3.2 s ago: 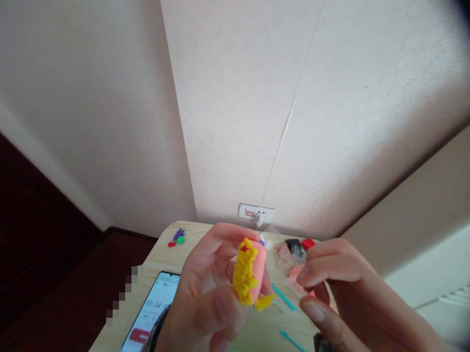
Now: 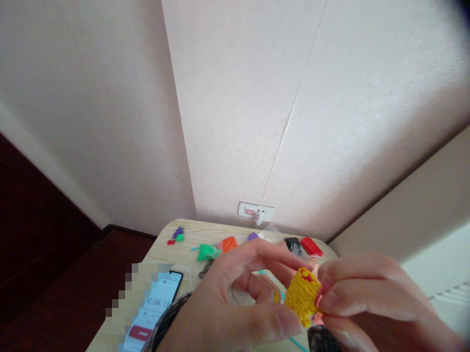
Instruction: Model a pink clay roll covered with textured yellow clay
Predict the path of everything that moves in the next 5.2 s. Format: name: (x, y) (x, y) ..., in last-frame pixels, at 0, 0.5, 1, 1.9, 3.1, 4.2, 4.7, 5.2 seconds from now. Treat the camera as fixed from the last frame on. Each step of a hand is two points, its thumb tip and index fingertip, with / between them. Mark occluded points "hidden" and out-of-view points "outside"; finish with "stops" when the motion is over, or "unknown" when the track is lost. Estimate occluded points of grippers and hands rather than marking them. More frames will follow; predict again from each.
pink clay roll with textured yellow topping: (303, 296) (303, 297) (300, 296) (302, 295) (306, 302) (302, 298) (302, 297) (262, 260)
clear plastic bag of yellow clay: (278, 296) (277, 296) (276, 296) (276, 295) (282, 304) hidden hidden (265, 302)
left hand: (314, 334)/(307, 276) (311, 331)/(305, 279) (315, 328)/(307, 272) (314, 328)/(309, 276) (323, 347)/(316, 285) (312, 328)/(313, 278) (314, 327)/(306, 274) (257, 268)/(273, 243)

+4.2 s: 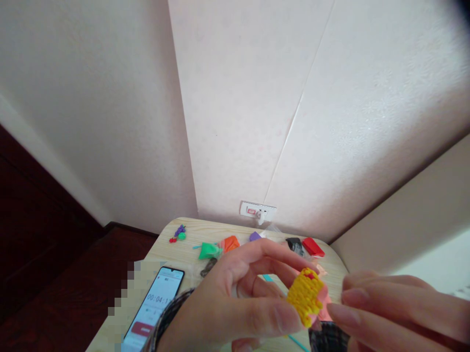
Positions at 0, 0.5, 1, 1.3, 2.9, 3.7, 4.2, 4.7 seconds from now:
pink clay roll with textured yellow topping: (308, 296) (307, 296) (268, 258) (242, 244) (265, 254) (268, 254) (269, 252) (271, 257)
clear plastic bag of yellow clay: hidden hidden (271, 300) (260, 288) (266, 293) (268, 293) (268, 292) (266, 286)
left hand: (318, 326)/(318, 278) (320, 325)/(310, 273) (263, 266)/(278, 241) (232, 246)/(251, 229) (257, 258)/(272, 237) (263, 258)/(272, 235) (266, 258)/(273, 237) unknown

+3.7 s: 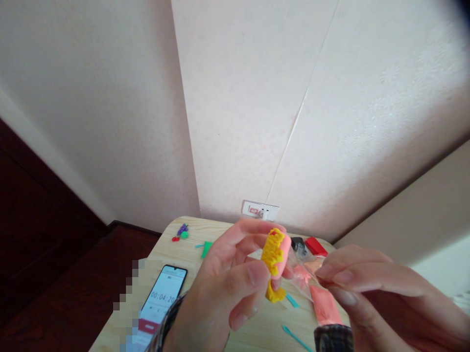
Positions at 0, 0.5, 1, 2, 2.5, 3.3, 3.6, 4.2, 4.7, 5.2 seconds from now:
pink clay roll with textured yellow topping: (276, 252) (277, 251) (279, 256) (283, 264) (284, 263) (280, 261) (287, 271) (299, 275) (304, 279) (281, 260)
clear plastic bag of yellow clay: (277, 291) (277, 291) (274, 285) (270, 276) (267, 267) (261, 263) (265, 265) (272, 272) (275, 275) (295, 253)
small yellow clay bit: hidden hidden hidden (318, 267) (302, 269) hidden hidden hidden hidden hidden

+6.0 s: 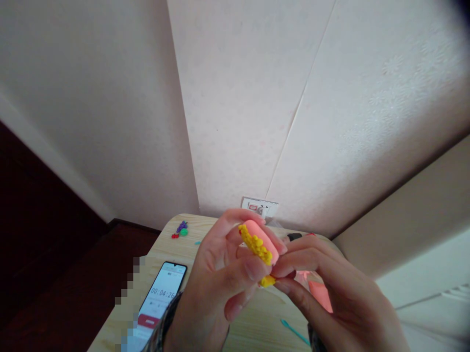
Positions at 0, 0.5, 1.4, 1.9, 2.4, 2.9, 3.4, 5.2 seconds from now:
pink clay roll with textured yellow topping: (258, 242) (263, 244) (263, 245) (267, 247) (264, 246) (279, 261) (304, 276) (312, 305)
clear plastic bag of yellow clay: (268, 281) (271, 284) (270, 281) (275, 283) (271, 282) (280, 298) hidden (291, 338)
left hand: (268, 248)/(268, 227) (272, 254)/(270, 229) (273, 255)/(270, 228) (278, 257)/(273, 231) (274, 257)/(270, 231) (296, 270)/(292, 242) (318, 293)/(328, 256) (311, 303)/(350, 275)
right hand: (274, 277)/(274, 281) (305, 266)/(301, 273) (301, 277)/(296, 267) (317, 272)/(307, 264) (325, 277)/(323, 277) (328, 277)/(327, 286) (343, 295)/(334, 294) unknown

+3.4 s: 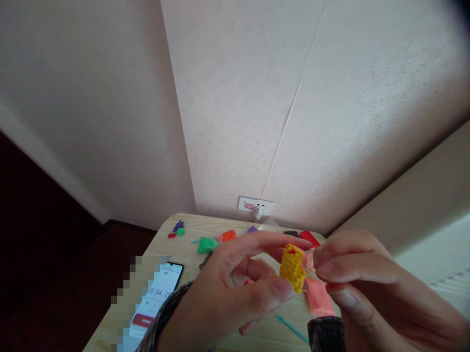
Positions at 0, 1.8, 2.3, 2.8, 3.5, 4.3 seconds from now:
pink clay roll with textured yellow topping: (294, 268) (300, 294) (293, 275) (288, 277) (265, 250) (254, 248)
clear plastic bag of yellow clay: hidden (279, 326) hidden hidden (271, 285) (265, 281)
left hand: (306, 283)/(316, 248) (299, 292)/(336, 265) (310, 295)/(310, 265) (309, 290)/(305, 272) (263, 247)/(275, 235) (245, 245)/(261, 232)

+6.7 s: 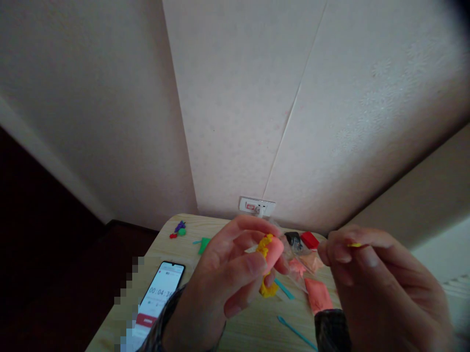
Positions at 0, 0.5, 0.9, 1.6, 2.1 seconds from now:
pink clay roll with textured yellow topping: (269, 252) (264, 250) (261, 248) stops
clear plastic bag of yellow clay: (269, 287) (265, 284) (261, 282) stops
small yellow clay bit: (357, 245) (353, 253) (354, 253) (348, 240) hidden
left hand: (272, 247)/(280, 243) (263, 243)/(272, 237) (261, 243)/(268, 238) (259, 236)/(270, 233) (260, 238)/(271, 233)
right hand: (360, 251)/(343, 247) (338, 249)/(333, 255) (356, 255)/(342, 261) (366, 251)/(329, 259) (352, 237)/(336, 256)

